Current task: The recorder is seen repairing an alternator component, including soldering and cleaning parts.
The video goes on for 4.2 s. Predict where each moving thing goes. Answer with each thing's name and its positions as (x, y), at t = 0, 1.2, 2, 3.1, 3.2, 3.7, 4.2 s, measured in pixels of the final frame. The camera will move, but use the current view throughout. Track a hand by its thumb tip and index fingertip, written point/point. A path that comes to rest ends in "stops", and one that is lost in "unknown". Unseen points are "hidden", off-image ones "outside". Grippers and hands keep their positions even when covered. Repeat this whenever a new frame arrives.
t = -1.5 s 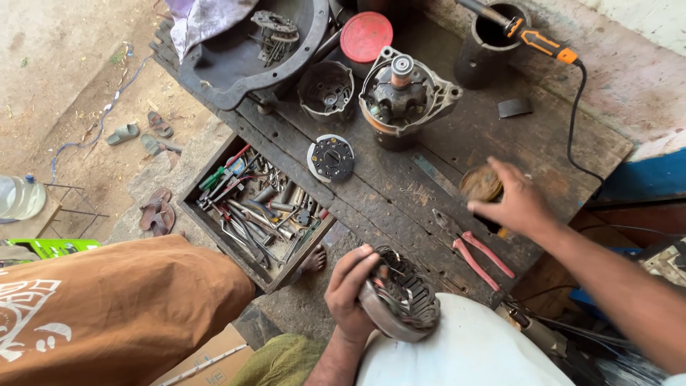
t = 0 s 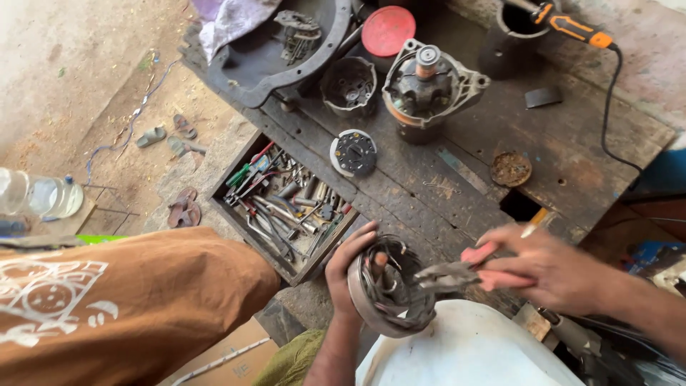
alternator stator ring: (391, 286) (405, 304) (408, 305) (412, 299) (412, 298) (409, 294) (406, 282)
red-handled pliers: (472, 273) (440, 276) (453, 282) (450, 269) (450, 268) (448, 266) (502, 236)
left hand: (385, 256)/(373, 231) (395, 266)/(393, 241) (404, 268)/(402, 242) (409, 260)/(413, 232) (408, 259)/(411, 232) (405, 256)/(407, 233) (403, 248)/(402, 225)
right hand: (493, 294)/(475, 279) (479, 281)/(467, 262) (498, 288)/(469, 274) (492, 277)/(478, 262) (492, 276)/(479, 261) (488, 272)/(481, 256) (521, 270)/(512, 237)

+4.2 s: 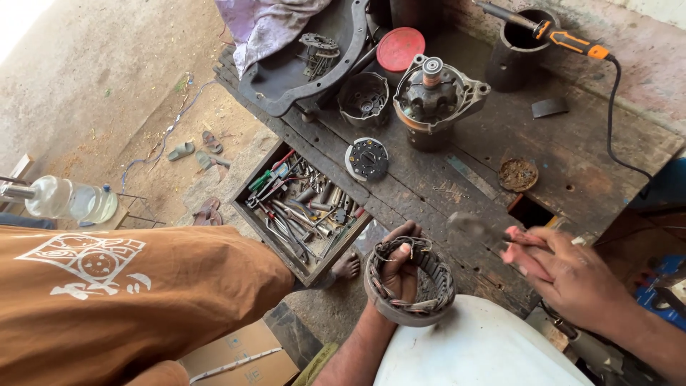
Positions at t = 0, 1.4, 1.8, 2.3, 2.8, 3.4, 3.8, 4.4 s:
alternator stator ring: (408, 281) (459, 258) (463, 260) (466, 253) stops
red-handled pliers: (502, 240) (516, 238) stops
round black and silver rectifier: (367, 160) (349, 165) (366, 187) (390, 204) (409, 210) (424, 206) (424, 206) (424, 200)
left hand: (406, 247)/(406, 227) (339, 173)/(330, 166) (351, 197)/(352, 191) (376, 206)/(375, 197) (389, 209)/(391, 202) (407, 200)/(405, 192) (409, 204)/(405, 191) (403, 194)/(401, 192)
right hand: (521, 274)/(512, 242) (476, 256)/(488, 234) (481, 261)/(492, 239) (483, 255)/(492, 230) stops

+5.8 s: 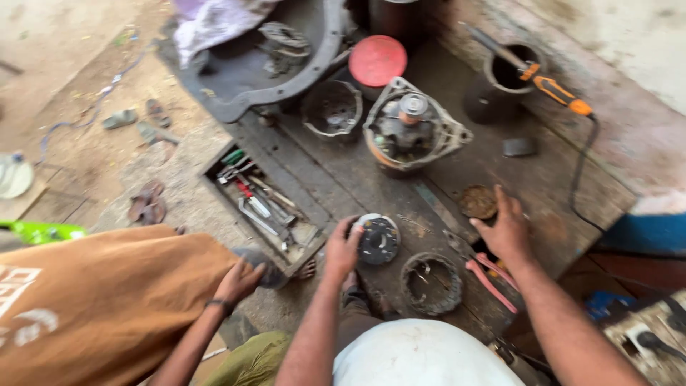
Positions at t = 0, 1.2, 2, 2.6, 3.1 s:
round black and silver rectifier: (374, 238) (336, 247) stops
wooden drawer of tools: (263, 207) (261, 209) (251, 215) (238, 222) (238, 222)
left hand: (360, 228)/(358, 218) (278, 246)/(251, 243) (263, 272)/(233, 267) (289, 235)/(284, 223) (247, 198)/(243, 181)
right hand: (472, 223)/(498, 187) (504, 252)/(529, 235) (466, 248)/(486, 221) (475, 247)/(499, 221) (493, 242)/(517, 219)

